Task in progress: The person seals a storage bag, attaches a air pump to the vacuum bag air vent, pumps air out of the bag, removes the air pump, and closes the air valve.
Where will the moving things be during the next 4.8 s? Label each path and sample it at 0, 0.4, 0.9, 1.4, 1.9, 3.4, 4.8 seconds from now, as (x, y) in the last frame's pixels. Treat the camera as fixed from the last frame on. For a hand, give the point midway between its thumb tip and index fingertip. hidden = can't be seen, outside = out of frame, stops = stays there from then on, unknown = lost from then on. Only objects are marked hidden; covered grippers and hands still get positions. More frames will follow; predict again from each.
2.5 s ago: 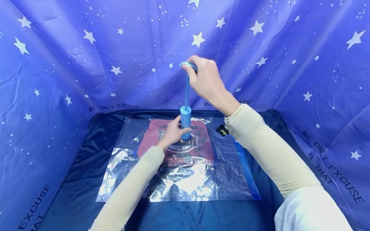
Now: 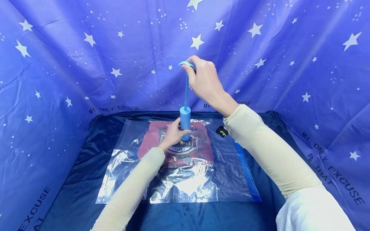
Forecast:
right hand: (188, 64) (188, 67) (186, 103) (190, 65) (187, 103) (186, 78) (185, 74)

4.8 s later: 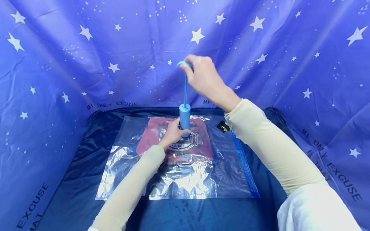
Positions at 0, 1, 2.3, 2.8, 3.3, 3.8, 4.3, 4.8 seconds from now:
right hand: (185, 70) (184, 64) (184, 95) (184, 72) (184, 94) (183, 76) (183, 88) (185, 83)

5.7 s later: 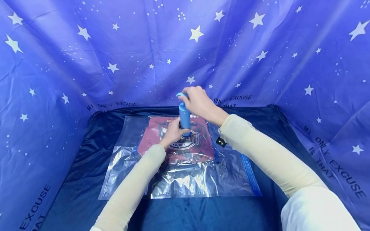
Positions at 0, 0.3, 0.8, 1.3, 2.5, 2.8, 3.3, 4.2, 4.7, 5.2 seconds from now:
right hand: (185, 97) (182, 66) (186, 98) (182, 67) (184, 60) (185, 94) (182, 73) (182, 87) (183, 71) (184, 99)

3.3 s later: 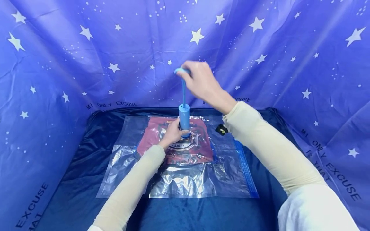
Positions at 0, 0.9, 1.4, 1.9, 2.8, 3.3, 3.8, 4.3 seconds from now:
right hand: (183, 74) (182, 88) (184, 72) (184, 100) (185, 100) (182, 68) (184, 87) (183, 92)

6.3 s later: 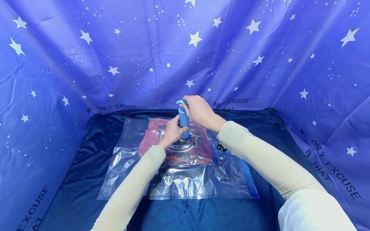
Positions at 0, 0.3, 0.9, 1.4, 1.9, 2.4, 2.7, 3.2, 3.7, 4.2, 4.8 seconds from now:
right hand: (186, 105) (181, 81) (185, 100) (182, 77) (185, 81) (183, 100) (183, 81) (187, 89) (187, 103) stops

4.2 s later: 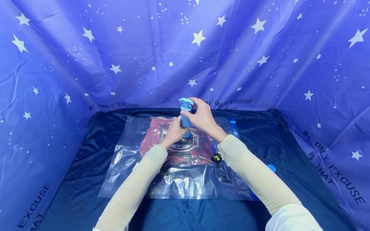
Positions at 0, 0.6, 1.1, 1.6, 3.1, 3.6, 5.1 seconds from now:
right hand: (189, 105) (188, 102) (185, 67) (186, 97) (179, 86) (185, 82) (184, 93)

